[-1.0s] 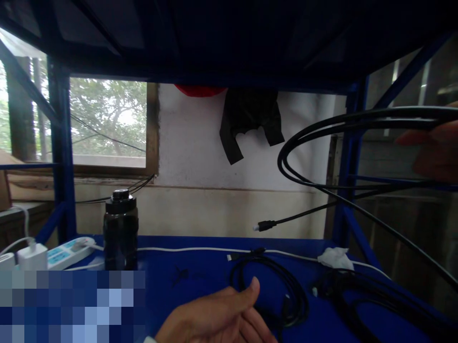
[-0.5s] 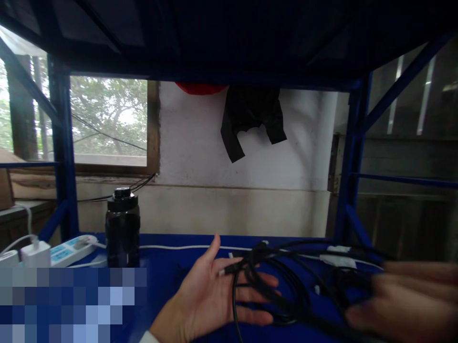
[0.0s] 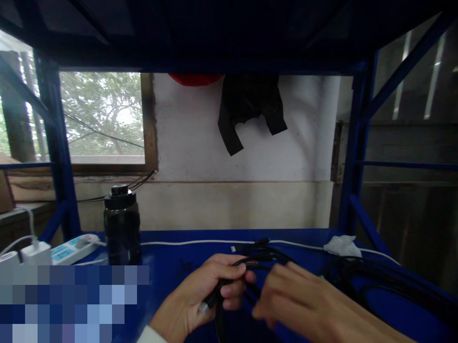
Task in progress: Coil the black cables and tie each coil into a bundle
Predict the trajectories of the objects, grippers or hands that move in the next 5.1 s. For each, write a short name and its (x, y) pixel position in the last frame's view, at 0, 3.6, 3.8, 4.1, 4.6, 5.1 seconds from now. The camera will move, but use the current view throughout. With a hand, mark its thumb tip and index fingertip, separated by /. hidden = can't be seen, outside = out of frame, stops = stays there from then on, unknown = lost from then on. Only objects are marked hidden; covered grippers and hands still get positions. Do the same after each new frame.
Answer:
black coiled cable: (268, 281) hidden (276, 309) (286, 291) (278, 299) (276, 298)

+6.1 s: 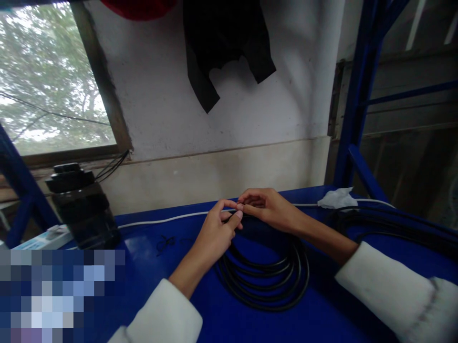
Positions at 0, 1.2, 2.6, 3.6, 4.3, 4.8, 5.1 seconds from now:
left hand: (245, 211)/(241, 209) (243, 209)/(239, 207) (240, 210)/(239, 216) (243, 211)/(242, 218) stops
right hand: (235, 208)/(237, 209) (238, 209)/(236, 213) (238, 199)/(236, 217) (239, 219)/(236, 214) (239, 220)/(238, 218) stops

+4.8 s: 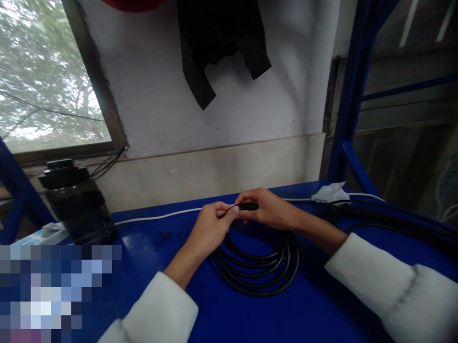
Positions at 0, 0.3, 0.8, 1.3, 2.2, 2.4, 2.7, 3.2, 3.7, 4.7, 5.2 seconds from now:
left hand: (241, 208)/(238, 215) (241, 207)/(239, 216) (240, 205)/(237, 219) (241, 209)/(237, 212) (241, 222)/(241, 212) (243, 221)/(238, 212) (242, 214)/(238, 213) (241, 213)/(240, 211) (239, 211)/(241, 211) stops
right hand: (235, 214)/(235, 214) (235, 214)/(236, 214) (235, 214)/(237, 214) (235, 216)/(238, 216) (237, 218)/(239, 217) (235, 217)/(240, 219) (235, 211)/(244, 220) (234, 210)/(244, 220) (234, 204)/(242, 219) (232, 207)/(246, 221) (232, 208)/(247, 222)

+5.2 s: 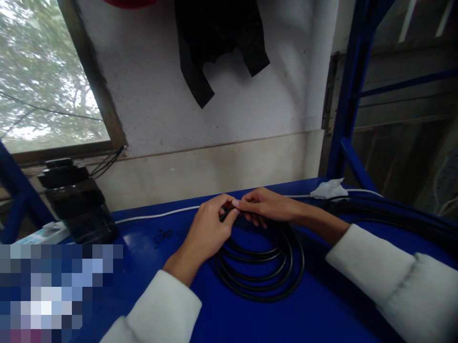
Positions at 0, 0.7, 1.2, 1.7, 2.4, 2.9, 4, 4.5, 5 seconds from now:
right hand: (232, 205)/(247, 219) (232, 204)/(247, 219) (232, 205)/(250, 220) (231, 206)/(249, 218) (232, 211)/(247, 218) (233, 218)/(243, 219) stops

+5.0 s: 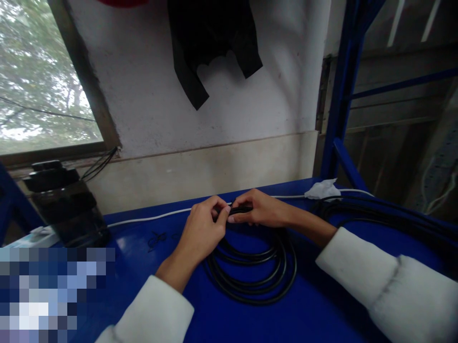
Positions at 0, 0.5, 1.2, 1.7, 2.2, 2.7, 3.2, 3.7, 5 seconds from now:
right hand: (229, 221)/(233, 221) (228, 219)/(230, 218) (228, 217)/(232, 212) (227, 217)/(228, 208) (228, 218)/(228, 212) (228, 217)/(229, 207) (229, 213)/(228, 201) (229, 212)/(229, 202) (228, 203)/(232, 204)

